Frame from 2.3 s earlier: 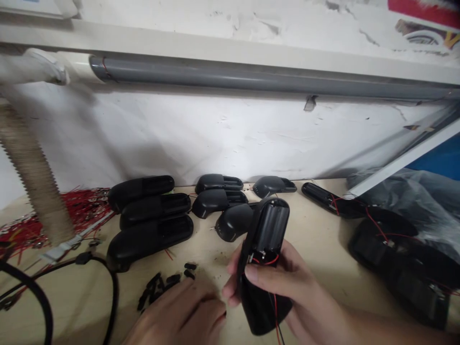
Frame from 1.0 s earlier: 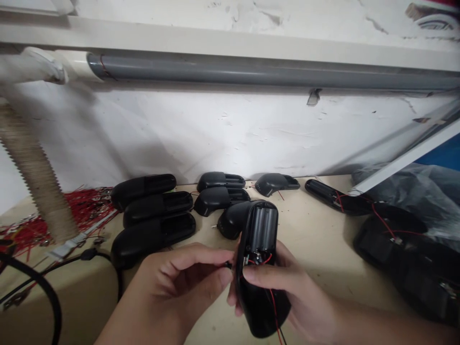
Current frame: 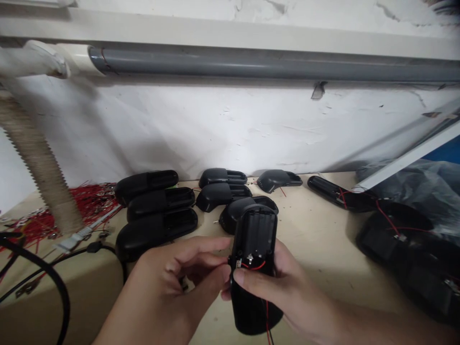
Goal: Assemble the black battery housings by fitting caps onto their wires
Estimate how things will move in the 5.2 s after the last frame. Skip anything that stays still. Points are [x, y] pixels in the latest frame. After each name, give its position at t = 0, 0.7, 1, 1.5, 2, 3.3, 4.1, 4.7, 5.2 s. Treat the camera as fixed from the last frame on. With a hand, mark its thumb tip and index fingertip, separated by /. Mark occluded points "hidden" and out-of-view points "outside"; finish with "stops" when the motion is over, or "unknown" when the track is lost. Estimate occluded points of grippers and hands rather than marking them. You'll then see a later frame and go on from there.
black battery housing with red wires: [255, 269] [262, 278] [260, 289] [250, 288] [250, 289] [242, 282] [237, 278] [245, 284] [236, 277]
left hand: [241, 264]/[250, 246] [260, 298]/[267, 263] [269, 341]/[276, 269] [250, 317]/[259, 270] [263, 316]/[258, 243] [235, 253]/[253, 244] [230, 243]/[249, 252] [231, 255]/[255, 246] [226, 234]/[258, 264]
right hand: [235, 278]/[235, 247] [259, 316]/[236, 248] outside/[214, 263] outside/[227, 236] outside/[226, 246] [233, 284]/[251, 239] [231, 263]/[249, 239] [231, 271]/[249, 245] [235, 260]/[249, 238]

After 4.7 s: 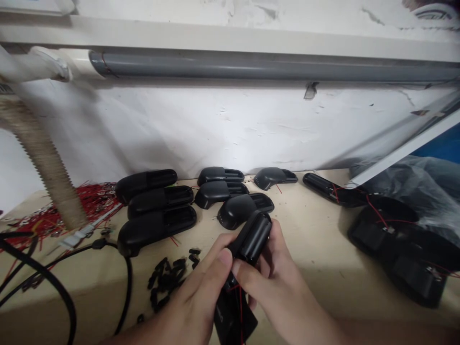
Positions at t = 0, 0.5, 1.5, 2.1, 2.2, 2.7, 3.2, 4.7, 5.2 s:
black battery housing with red wires: [241, 273] [232, 269] [234, 268] [242, 278] [242, 279] [233, 271] [231, 271] [228, 267] [235, 317]
left hand: [228, 247]/[250, 239] [223, 228]/[254, 256] [229, 229]/[255, 261] [225, 244]/[245, 240] [225, 246]/[246, 243] [223, 228]/[256, 270] [224, 229]/[243, 275] [220, 238]/[240, 241] [232, 283]/[235, 249]
right hand: [227, 261]/[245, 238] [232, 252]/[246, 232] [225, 252]/[245, 234] [224, 257]/[244, 235] [225, 258]/[244, 235] [223, 256]/[244, 234] [225, 251]/[242, 233] [242, 259]/[265, 208] [238, 306]/[210, 259]

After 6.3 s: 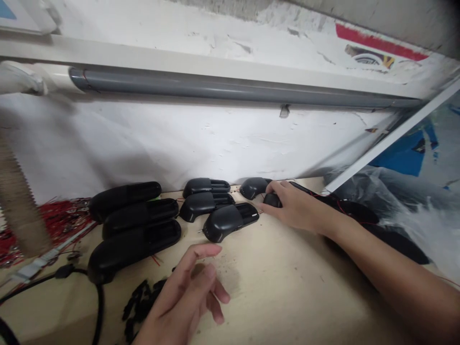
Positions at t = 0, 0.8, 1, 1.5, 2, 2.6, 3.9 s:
black battery housing with red wires: [277, 202] [291, 215] stops
black battery housing with red wires: [309, 192] [300, 184] [304, 171] hidden [220, 249] [211, 249] [230, 244]
left hand: [209, 257]/[218, 255] [215, 257]/[226, 263] [219, 262]/[231, 282] [242, 300]/[231, 259] [202, 256]/[224, 261] [192, 250]/[224, 290] [222, 285]/[209, 253]
right hand: [257, 202]/[267, 200] [293, 186]/[293, 172] [289, 163]/[290, 147] [252, 206]/[237, 207] [230, 242]/[234, 201] [217, 271]/[244, 198] [228, 247]/[231, 222]

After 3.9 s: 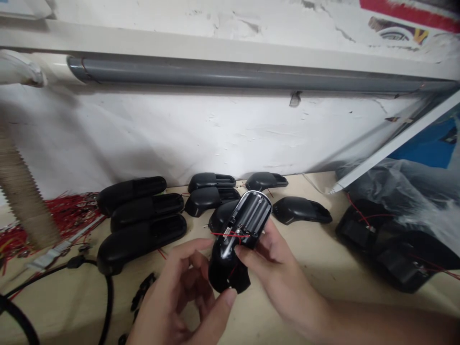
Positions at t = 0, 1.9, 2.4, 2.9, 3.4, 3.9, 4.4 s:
black battery housing with red wires: [239, 241] [243, 245] [245, 241] [244, 246] [245, 250] [244, 251] [239, 259]
small black cap: hidden [184, 264] [193, 258] [201, 253] [205, 251] [209, 253] [215, 255]
right hand: [234, 242]/[238, 217] [230, 239]/[233, 227] [234, 236]/[241, 213] [231, 241]/[237, 222] [231, 247]/[234, 220] [228, 248]/[232, 220] [224, 257]/[228, 225]

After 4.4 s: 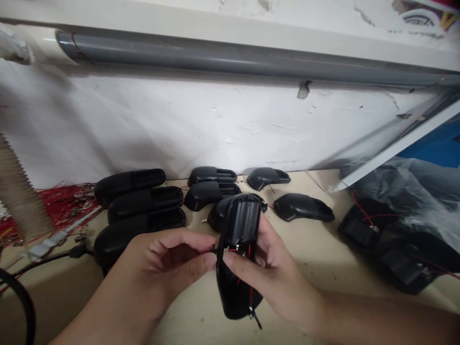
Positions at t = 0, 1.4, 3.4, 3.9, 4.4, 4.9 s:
black battery housing with red wires: [239, 256] [237, 258] [224, 269] [223, 268] [224, 267] [205, 261]
left hand: [218, 260]/[218, 245] [219, 259]/[219, 252] [220, 302]/[228, 247] [222, 301]/[227, 234] [222, 300]/[229, 258] [199, 232]/[224, 220]
right hand: [223, 253]/[228, 220] [218, 256]/[224, 221] outside/[199, 247] outside/[197, 244] outside/[197, 239] [216, 257]/[214, 243]

